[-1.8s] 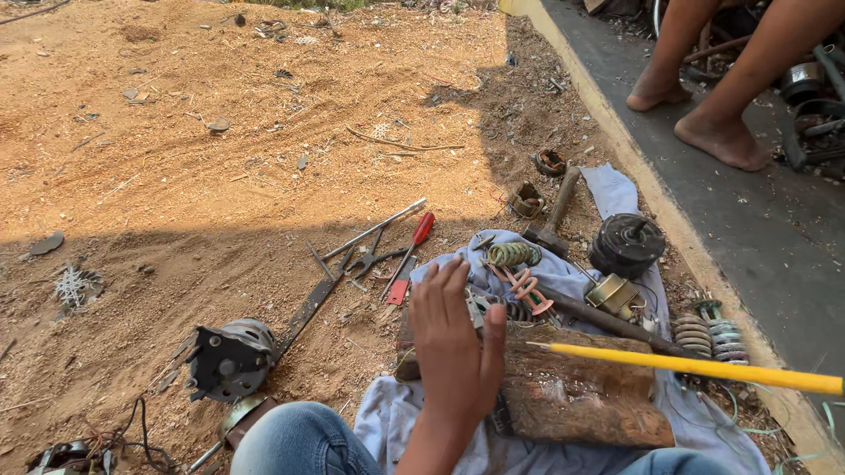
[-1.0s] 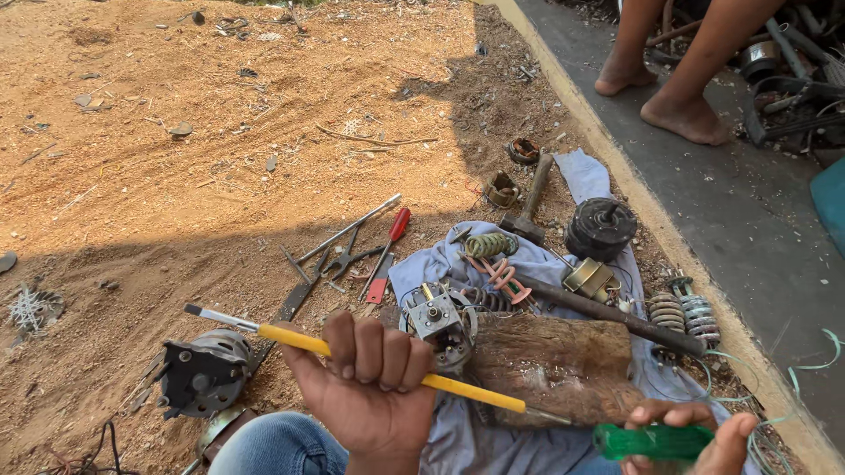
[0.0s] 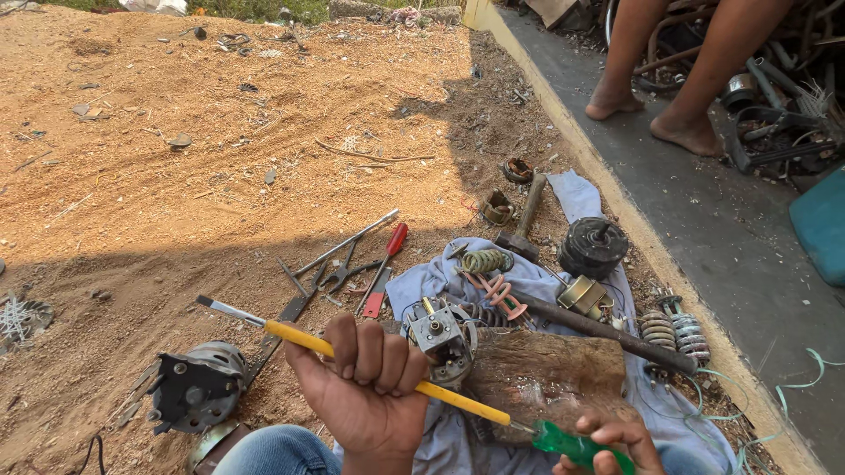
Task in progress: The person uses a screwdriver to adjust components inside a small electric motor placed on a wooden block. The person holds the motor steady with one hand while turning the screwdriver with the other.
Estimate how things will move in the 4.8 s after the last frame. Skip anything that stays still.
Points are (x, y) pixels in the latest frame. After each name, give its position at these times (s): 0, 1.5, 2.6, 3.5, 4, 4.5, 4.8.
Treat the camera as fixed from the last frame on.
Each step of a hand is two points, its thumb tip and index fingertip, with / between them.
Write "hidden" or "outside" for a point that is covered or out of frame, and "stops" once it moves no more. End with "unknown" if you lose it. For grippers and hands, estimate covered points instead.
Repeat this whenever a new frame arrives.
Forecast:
yellow screwdriver shaft: (380, 369) (696, 383) (529, 307) (515, 312) (510, 312) stops
green screwdriver handle: (584, 449) hidden (693, 189) (671, 198) (659, 200) (657, 204) (644, 205)
left hand: (284, 331)/(349, 370) (619, 420)/(642, 429) (464, 379)/(480, 342) (467, 372)/(477, 343) (464, 369)/(483, 332) stops
right hand: (605, 449)/(604, 433) outside/(832, 332) (765, 202)/(627, 173) (757, 200)/(600, 199) (735, 207)/(587, 197) (737, 211)/(584, 203) (720, 213)/(575, 193)

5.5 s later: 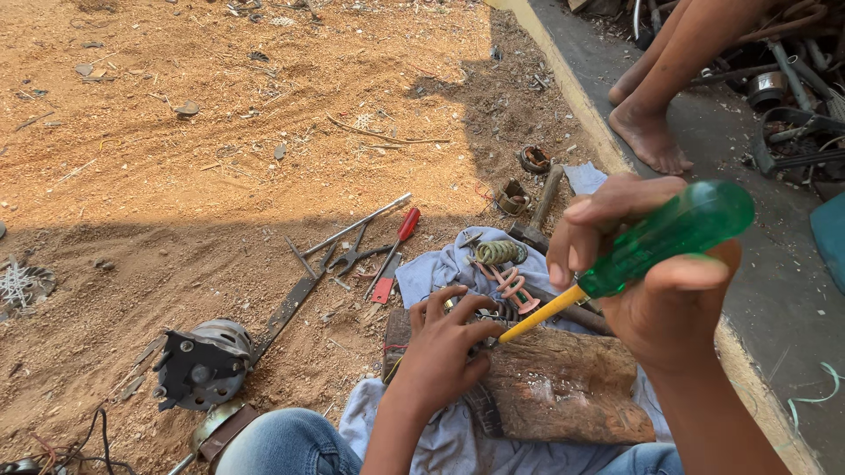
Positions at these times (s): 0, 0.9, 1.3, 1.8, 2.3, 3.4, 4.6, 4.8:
yellow screwdriver shaft: (540, 315) (581, 325) (576, 304) (599, 307) (592, 299) (578, 309) (543, 310) (541, 308)
green screwdriver handle: (665, 239) (695, 229) (733, 222) (766, 256) (782, 245) (748, 244) (693, 254) (699, 252)
left hand: (482, 362)/(498, 335) (455, 289)/(449, 290) (456, 296)/(450, 298) (456, 296)/(450, 297) (482, 339)/(487, 302) (470, 371)/(503, 336) (473, 299)/(453, 290) (462, 295)/(458, 305)
right hand: (710, 273)/(594, 211) (723, 179)/(701, 238) (699, 164)/(727, 232) (806, 161)/(798, 231) (840, 157)/(797, 236) (810, 161)/(773, 228) (697, 164)/(691, 253) (658, 190)/(691, 297)

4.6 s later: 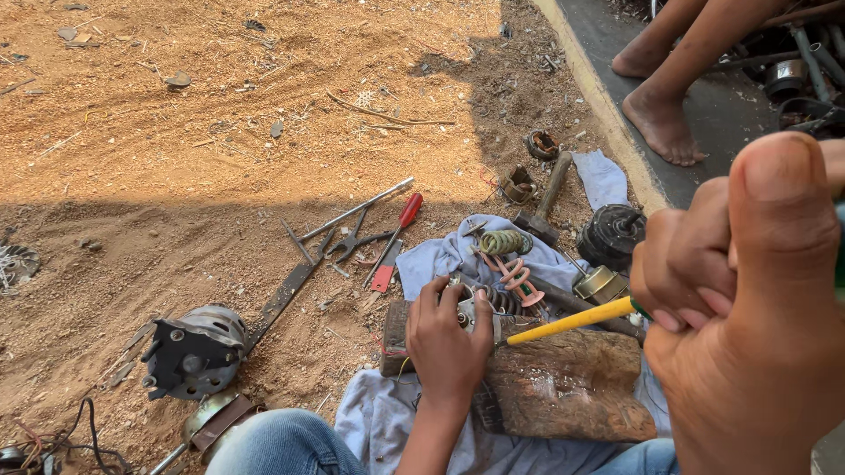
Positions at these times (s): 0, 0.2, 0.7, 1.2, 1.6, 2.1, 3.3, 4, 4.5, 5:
yellow screwdriver shaft: (569, 323) (565, 319) (578, 300) (593, 316) (592, 322) (584, 323) (579, 340) (661, 373) (659, 448) (652, 424)
green screwdriver handle: (753, 270) (759, 268) (773, 261) (787, 254) (798, 259) (791, 267) (818, 306) (835, 379) hidden hidden
left hand: (479, 293)/(458, 283) (468, 290)/(462, 299) (466, 294)/(459, 301) (496, 354)/(514, 333) (496, 345)/(516, 329) (491, 348)/(513, 333) (481, 292)/(470, 283) (489, 296)/(475, 282) (702, 456)/(645, 445) (665, 435)/(619, 430)
right hand: (770, 166)/(747, 268) (713, 194)/(742, 316) (735, 216)/(772, 259) (803, 194)/(795, 248) outside/(772, 261) (813, 215)/(758, 249) (729, 241)/(757, 322) outside unknown

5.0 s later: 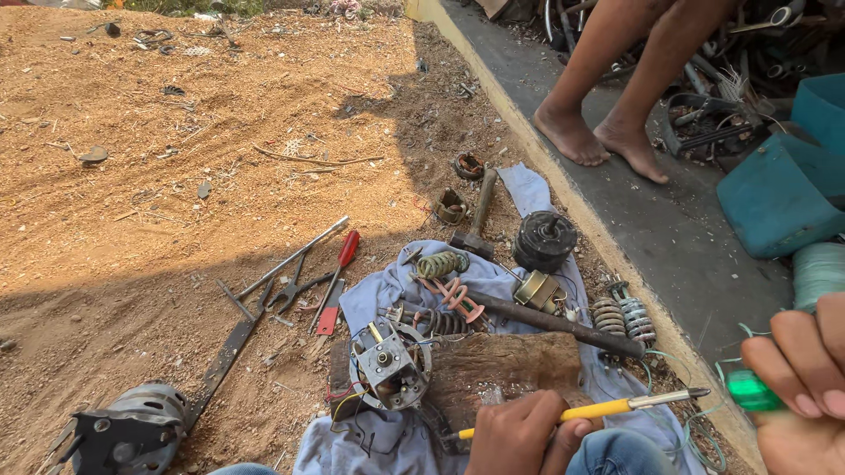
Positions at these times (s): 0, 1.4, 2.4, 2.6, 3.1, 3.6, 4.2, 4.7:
yellow screwdriver shaft: (578, 414) (559, 433) (564, 350) (540, 346) (507, 343) (490, 343) (479, 345) (470, 365)
green screwdriver handle: hidden (692, 411) (694, 342) (668, 327) (654, 288) (638, 280) (627, 280) (613, 331)
left hand: (588, 422)/(553, 426) (602, 421)/(567, 425) (419, 366)/(450, 333) (429, 384)/(457, 352) (423, 387)/(450, 354) (422, 381)/(444, 359) (423, 379)/(442, 356) (426, 347)/(427, 330)

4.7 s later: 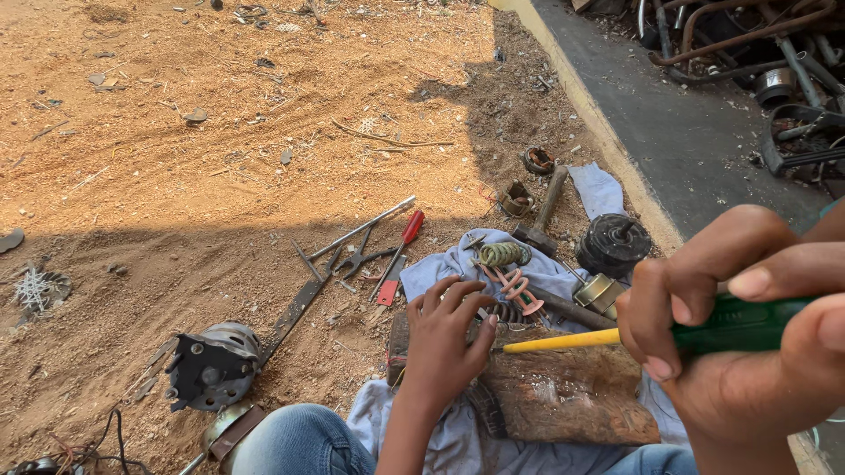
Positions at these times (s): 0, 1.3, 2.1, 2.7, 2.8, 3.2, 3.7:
yellow screwdriver shaft: (562, 342) (548, 354) (564, 360) (563, 338) (562, 336) (554, 341) (545, 376)
green screwdriver handle: (733, 327) (657, 300) (729, 313) (716, 266) (712, 262) (707, 266) (711, 349)
left hand: (490, 328)/(493, 312) (483, 338)/(496, 339) stops
right hand: (834, 284)/(724, 286) (719, 223)/(682, 260) (763, 256)/(721, 301) (790, 204)/(723, 217) (785, 198)/(719, 211) (711, 180)/(694, 229) (648, 343)/(704, 361)

